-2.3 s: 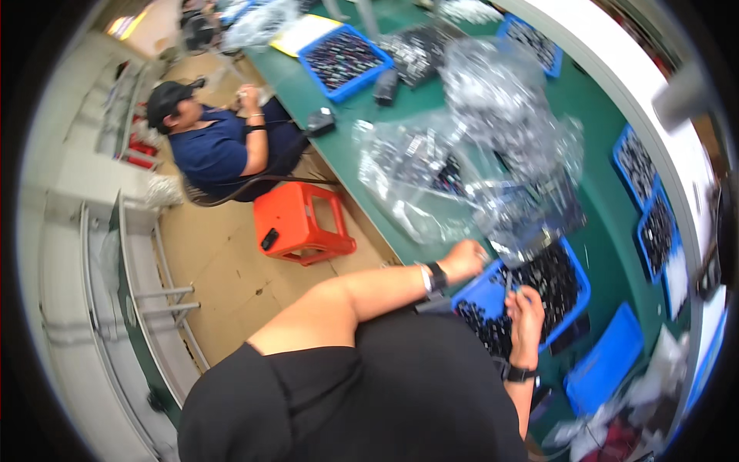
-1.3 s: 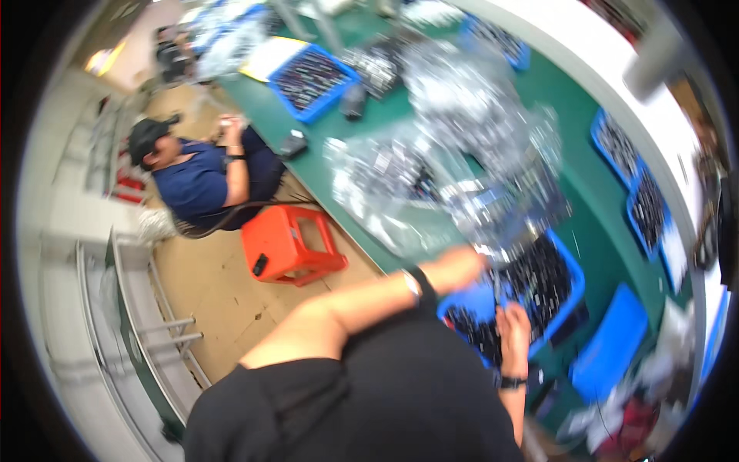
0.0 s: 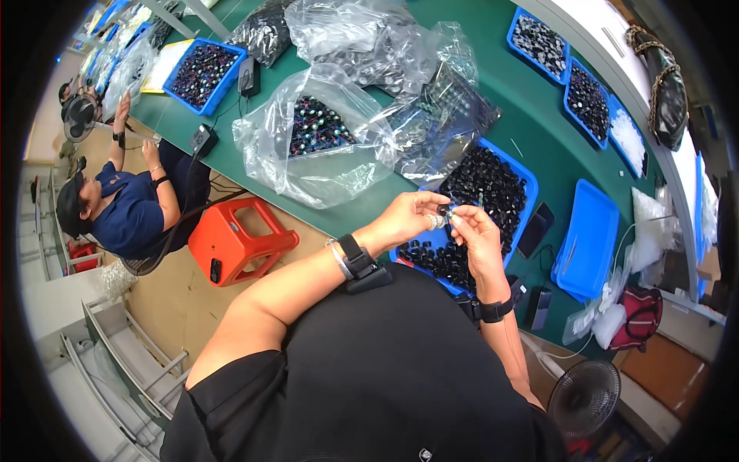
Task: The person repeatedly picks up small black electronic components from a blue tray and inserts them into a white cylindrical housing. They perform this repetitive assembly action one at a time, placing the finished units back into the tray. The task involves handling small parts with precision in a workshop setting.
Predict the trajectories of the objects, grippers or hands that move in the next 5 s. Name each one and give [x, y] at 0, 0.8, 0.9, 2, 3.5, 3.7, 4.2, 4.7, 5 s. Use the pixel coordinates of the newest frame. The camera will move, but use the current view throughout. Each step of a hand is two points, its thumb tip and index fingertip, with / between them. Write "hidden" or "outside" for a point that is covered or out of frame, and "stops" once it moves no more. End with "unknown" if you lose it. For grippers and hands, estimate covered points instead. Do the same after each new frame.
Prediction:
small black round housing: [442, 209] [447, 213] [447, 213] [398, 209] [407, 189] hidden hidden hidden hidden
small green wired circuit boards: [453, 216] hidden hidden [480, 201] [479, 201] [479, 200] [489, 209] [465, 216] [454, 217]
left hand: [441, 222]/[446, 203] [444, 219]/[443, 207] [443, 219]/[443, 208] [401, 206]/[403, 205] [405, 192]/[406, 177] [318, 122]/[314, 115] [425, 246]/[432, 235] [431, 226]/[433, 224] [438, 222]/[438, 217]
right hand: [456, 218]/[455, 211] [447, 222]/[454, 213] [447, 222]/[454, 213] [457, 215]/[457, 213] [463, 215]/[461, 214] [479, 209]/[486, 208] [481, 216]/[489, 215] [471, 223]/[464, 223] [460, 223]/[451, 224]

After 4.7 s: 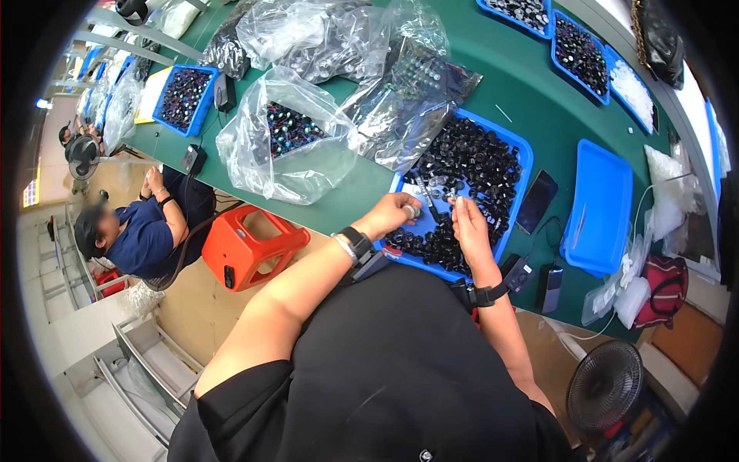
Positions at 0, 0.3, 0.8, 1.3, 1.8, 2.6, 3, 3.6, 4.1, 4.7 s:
black marker pen: [430, 202] [430, 202] [430, 202] [430, 202] [430, 202] [430, 202] [430, 202] [431, 194] [387, 201] [389, 202]
small black round housing: [416, 209] [417, 202] [417, 194] [427, 191] [423, 193] [421, 196] [351, 142] [381, 195] stops
small green wired circuit boards: [451, 196] [433, 199] [420, 187] [432, 188] hidden hidden hidden hidden hidden hidden
left hand: [417, 211]/[421, 209] [415, 207]/[418, 201] [419, 203]/[421, 195] [421, 206]/[424, 189] [422, 207]/[429, 182] [419, 197]/[420, 189] [353, 143]/[354, 140] [377, 197]/[380, 189] [374, 205]/[381, 186] [377, 205]/[383, 188]
right hand: [457, 203]/[451, 203] [439, 205]/[432, 207] [427, 196]/[422, 197] [438, 196]/[433, 195] [435, 199]/[432, 201] [428, 207]/[426, 206] [435, 206]/[434, 207] [425, 197]/[433, 192] [389, 211]/[392, 199] [389, 211]/[393, 200]

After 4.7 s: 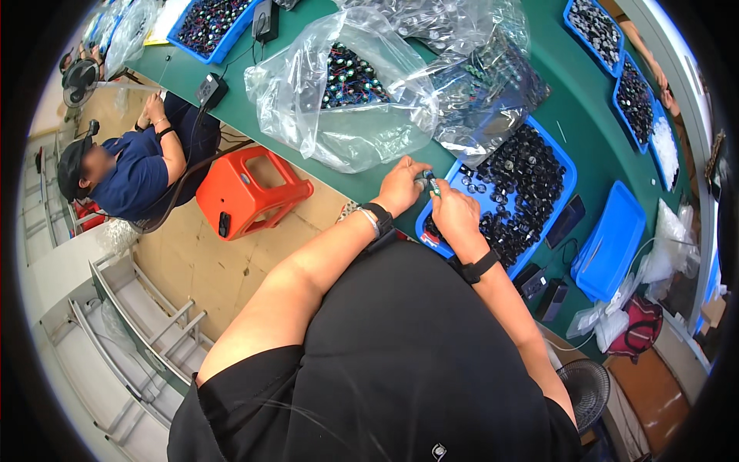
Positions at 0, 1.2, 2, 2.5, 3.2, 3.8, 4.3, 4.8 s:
black marker pen: [432, 184] [488, 194] [487, 212] stops
small black round housing: [424, 176] [454, 185] [403, 127] hidden hidden hidden hidden hidden
small black round housing: hidden hidden hidden hidden [480, 201] [479, 201] [458, 167] [343, 83]
small green wired circuit boards: hidden hidden hidden [494, 224] [488, 209] [484, 206] [477, 209] [498, 216]
left hand: [419, 184]/[429, 168] [452, 199]/[458, 180] [401, 144]/[399, 117] [443, 229]/[454, 219] [476, 216]/[486, 197] [476, 205]/[481, 191] [462, 168]/[460, 160] [345, 84]/[344, 78]
right hand: [436, 197]/[441, 186] [476, 189]/[473, 185] [492, 188]/[481, 185] [497, 224]/[489, 218] [494, 216]/[489, 215] [483, 209]/[479, 210] [479, 216]/[476, 212] [498, 221]/[497, 215]

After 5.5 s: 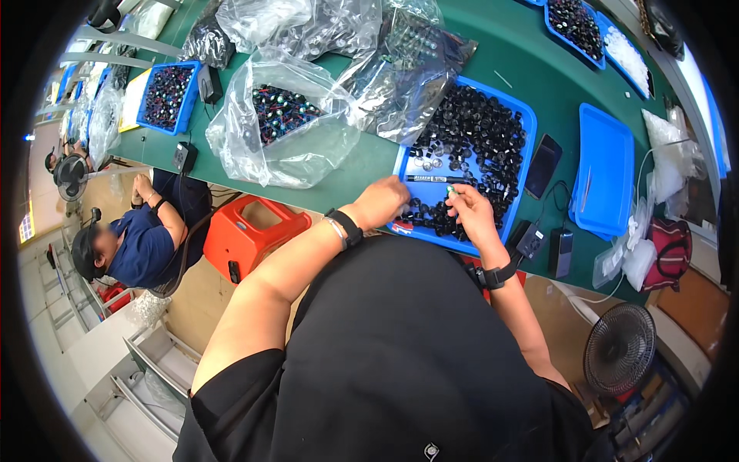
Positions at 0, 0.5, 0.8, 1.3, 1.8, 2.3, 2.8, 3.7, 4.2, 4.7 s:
small black round housing: hidden [434, 172] [432, 172] [436, 175] [433, 170] [433, 169] [428, 169] [246, 106] hidden hidden
small green wired circuit boards: [451, 192] [445, 175] [442, 178] [445, 178] [444, 174] [443, 172] [448, 178] [455, 187] [451, 193] [441, 174]
left hand: [402, 207]/[408, 200] [434, 185]/[437, 169] [433, 184]/[436, 165] [433, 186]/[439, 167] [427, 179]/[436, 160] [431, 177]/[436, 161] [426, 171]/[427, 162] [256, 103]/[244, 98] [404, 192]/[407, 187] [428, 182]/[435, 164]
right hand: [452, 196]/[449, 189] [454, 180]/[447, 175] [453, 180]/[450, 174] [448, 180]/[447, 175] [443, 175]/[443, 175] [444, 173]/[442, 173] [437, 183]/[437, 181] [456, 188]/[454, 187] [452, 195]/[448, 193] [452, 180]/[444, 176]

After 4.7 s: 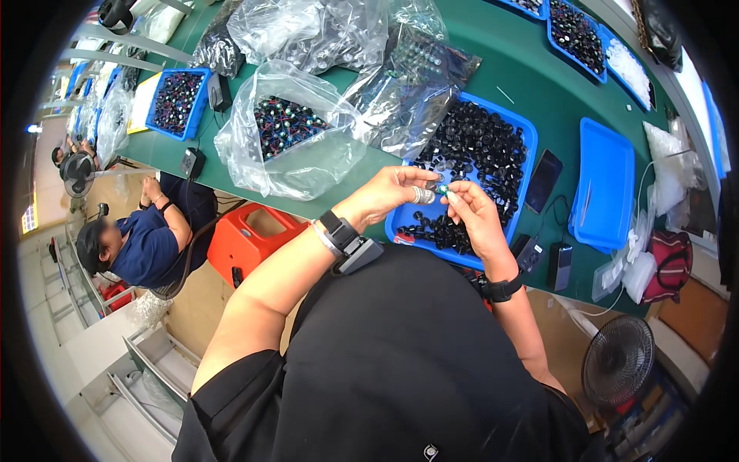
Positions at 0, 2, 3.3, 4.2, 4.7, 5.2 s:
small black round housing: hidden hidden [439, 185] [439, 185] [432, 184] [360, 169]
small green wired circuit boards: [442, 188] [466, 199] [448, 189] hidden hidden [450, 192]
left hand: [430, 196]/[436, 179] [372, 168]/[374, 149] [440, 198]/[442, 178] [437, 186]/[437, 176] [430, 188]/[430, 175] [366, 169]/[368, 168]
right hand: [453, 195]/[446, 190] [470, 201]/[465, 197] [452, 193]/[449, 184] [439, 196]/[436, 194] [436, 189]/[433, 193] [457, 185]/[455, 186]

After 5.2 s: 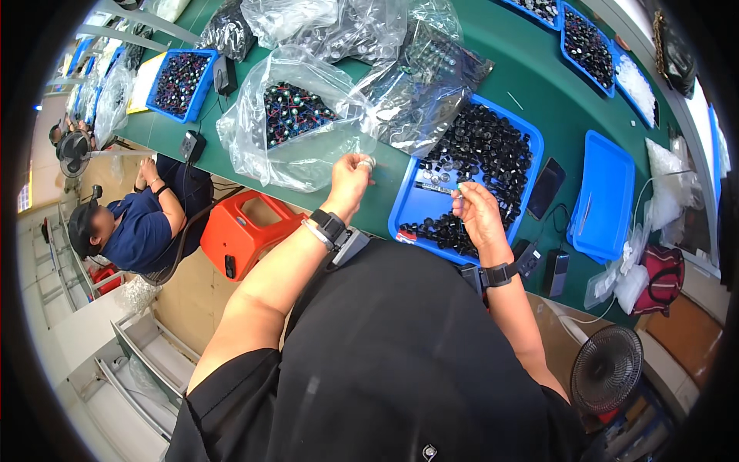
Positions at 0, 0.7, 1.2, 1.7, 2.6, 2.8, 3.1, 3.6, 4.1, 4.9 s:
small black round housing: hidden hidden hidden [430, 209] [441, 188] [441, 189] [444, 192] [444, 194] [445, 195] [421, 178]
small green wired circuit boards: [456, 193] [460, 201] [469, 204] [460, 205] [450, 194] [449, 195] [450, 196] [450, 197] [451, 197] [465, 187]
left hand: [373, 163]/[375, 163] [305, 107]/[282, 93] [413, 226]/[416, 220] [416, 219]/[423, 208] [433, 200]/[444, 179] [438, 201]/[445, 182] [440, 206]/[449, 186] [438, 205]/[451, 188] [440, 206]/[452, 189] [421, 180]/[422, 178]
right hand: [464, 186]/[461, 187] [469, 194]/[467, 195] [474, 203]/[472, 203] [467, 202]/[463, 203] [454, 198]/[450, 190] [454, 197]/[449, 190] [452, 199]/[452, 191] [455, 201]/[456, 192] [453, 199]/[455, 189] [465, 187]/[464, 183]

